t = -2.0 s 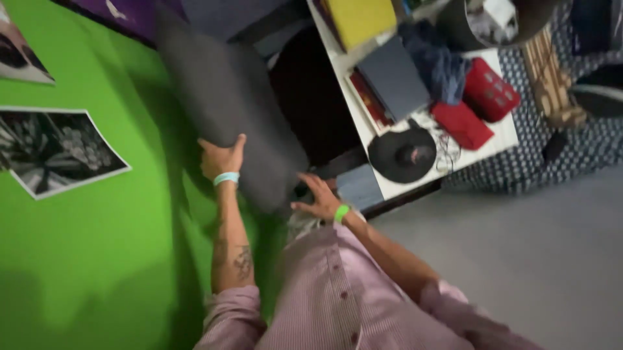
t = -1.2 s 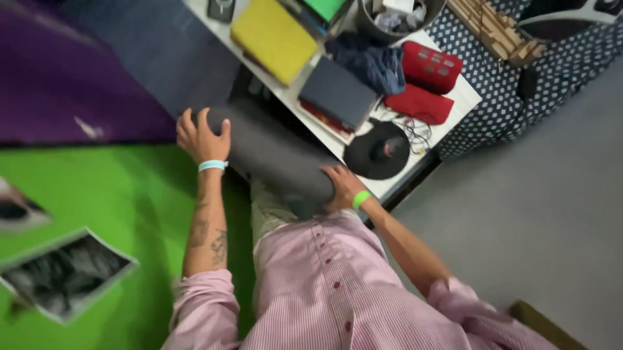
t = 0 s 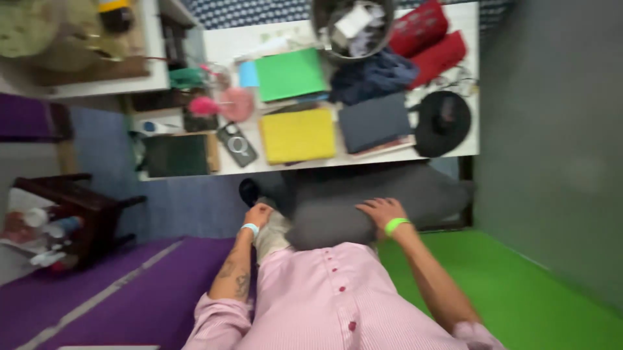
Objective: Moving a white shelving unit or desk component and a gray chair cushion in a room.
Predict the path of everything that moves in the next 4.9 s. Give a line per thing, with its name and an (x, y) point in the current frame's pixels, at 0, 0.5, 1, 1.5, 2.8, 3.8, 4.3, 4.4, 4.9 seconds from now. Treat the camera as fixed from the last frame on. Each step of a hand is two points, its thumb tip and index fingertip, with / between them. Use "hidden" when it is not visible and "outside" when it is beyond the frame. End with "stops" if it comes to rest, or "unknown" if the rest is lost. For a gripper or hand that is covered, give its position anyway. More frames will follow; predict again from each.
gray padded office chair: (375, 199) (391, 206) stops
left hand: (270, 207)/(268, 207) (214, 195)/(215, 196) (174, 176)/(177, 176) (133, 159)/(138, 159) (82, 2)/(88, 4) outside outside outside/(99, 0) outside
right hand: (381, 238)/(359, 206) (285, 246)/(283, 210) (173, 205)/(156, 190) (107, 174)/(106, 165) (92, 46)/(98, 41) outside/(82, 3) outside/(41, 4) outside outside

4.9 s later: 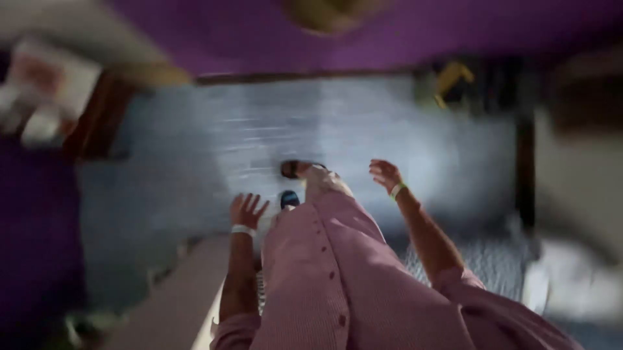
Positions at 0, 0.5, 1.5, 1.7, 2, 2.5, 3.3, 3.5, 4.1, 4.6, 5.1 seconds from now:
left hand: (241, 190)/(245, 185) (205, 212)/(211, 212) (290, 146)/(295, 143) (283, 136)/(289, 135) (272, 109)/(280, 107) (246, 75)/(254, 69) (228, 116)/(228, 112) (226, 110)/(226, 107) (189, 25)/(193, 27) (175, 15)/(178, 18) (182, 11)/(186, 18)
right hand: (378, 163)/(372, 160) (417, 165)/(413, 158) (376, 266)/(374, 258) (381, 236)/(379, 231) (387, 156)/(386, 158) (371, 47)/(376, 49) outside outside outside outside outside

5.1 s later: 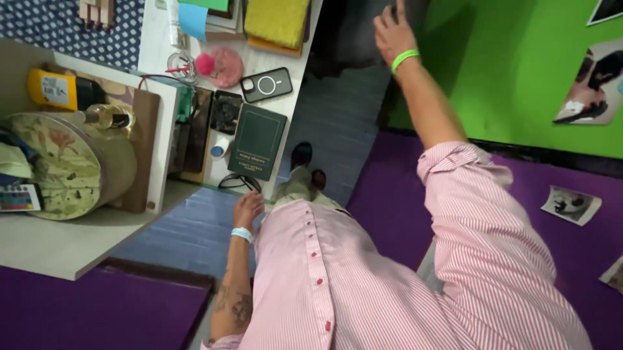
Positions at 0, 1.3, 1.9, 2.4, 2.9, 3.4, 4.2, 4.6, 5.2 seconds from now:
gray padded office chair: (355, 34) (449, 63) (463, 33) (379, 85) stops
white desk with shelf unit: (161, 97) (161, 97) (161, 97) (161, 97) (161, 97) (161, 97) (156, 79) (124, 89) (159, 91)
left hand: (253, 196)/(256, 191) (248, 231)/(250, 225) (254, 254)/(256, 246) (220, 253)/(224, 245) (145, 241)/(152, 232) (31, 173)/(48, 166) (50, 124)/(86, 109) (37, 114)/(66, 99) (50, 10)/outside
right hand: (382, 39)/(381, 26) (473, 95)/(468, 88) (454, 95)/(456, 87) (291, 214)/(287, 203) (217, 212)/(214, 201) (201, 186)/(204, 182) (165, 189)/(183, 180) (76, 186)/(106, 176) (106, 192)/(118, 178)

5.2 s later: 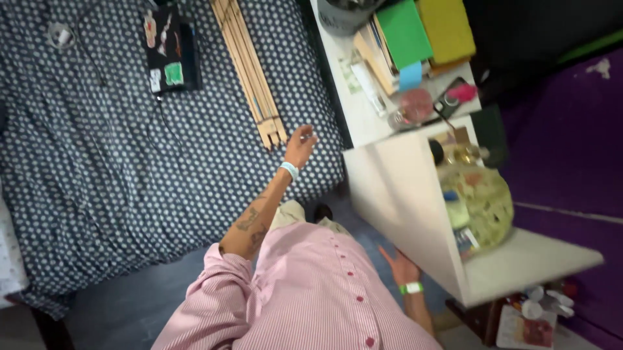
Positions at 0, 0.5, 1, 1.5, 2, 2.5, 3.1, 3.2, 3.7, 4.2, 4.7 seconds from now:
white desk with shelf unit: (419, 141) (405, 149) (418, 137) (421, 131) (425, 132) (424, 133) (454, 154) (455, 159) (489, 187) (488, 196) (487, 187)
left hand: (315, 135)/(311, 125) (311, 112)/(310, 106) (352, 154)/(355, 153) (358, 115)/(375, 124) (358, 116)/(364, 131) (351, 112)/(358, 123) (384, 121)/(389, 115) (402, 138)/(394, 121) (526, 273)/(499, 279) (514, 278)/(506, 280) (513, 276)/(500, 276)
right hand: (413, 244)/(407, 231) (416, 227)/(416, 215) (494, 229)/(488, 214) (520, 213)/(482, 214) (529, 216)/(492, 225) (518, 212)/(498, 226) (570, 233)/(525, 239) (556, 234)/(520, 233) (537, 213)/(527, 214) (548, 215)/(537, 219) (543, 208)/(535, 211)

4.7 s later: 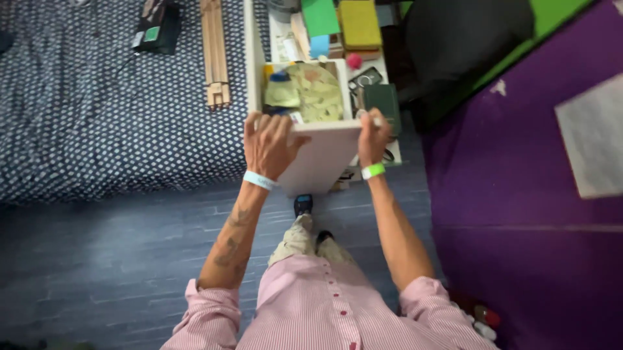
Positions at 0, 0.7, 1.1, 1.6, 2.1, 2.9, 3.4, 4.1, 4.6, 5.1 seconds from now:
white desk with shelf unit: (307, 68) (301, 56) (305, 58) (302, 56) (304, 45) outside outside outside (288, 19) (288, 19)
left hand: (308, 136)/(288, 123) (259, 136)/(251, 116) (260, 128)/(257, 116) (268, 130)/(261, 116) (270, 118)/(261, 104) (271, 47)/(268, 37) (265, 21)/(260, 13) (271, 30)/(257, 7) (209, 76)/(211, 66) (156, 108)/(161, 105)
right hand: (368, 112)/(368, 122) (375, 127)/(370, 132) (361, 130)/(361, 142) (354, 134)/(357, 145) (392, 140)/(374, 142) (379, 49)/(368, 69) (376, 40)/(365, 55) (383, 45)/(369, 53) (335, 122)/(338, 124) (206, 129)/(209, 130)

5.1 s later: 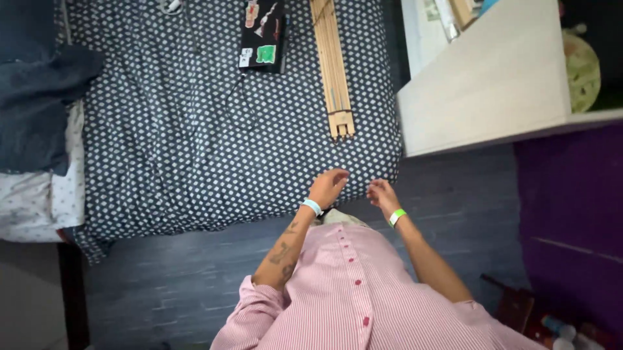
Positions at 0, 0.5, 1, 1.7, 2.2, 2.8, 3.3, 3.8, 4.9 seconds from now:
gray padded office chair: (596, 34) (596, 34) (596, 34) (596, 34) (596, 34) (596, 34) (579, 92) (584, 62) (519, 52)
left hand: (346, 180)/(346, 174) (338, 188)/(341, 181) (334, 193)/(338, 192) (446, 259)/(447, 257) (523, 268)/(524, 264) outside outside outside (602, 76)/(611, 42)
right hand: (371, 185)/(371, 183) (357, 195)/(356, 195) (342, 203)/(340, 202) (427, 275)/(425, 272) (546, 291)/(551, 288) outside outside outside outside

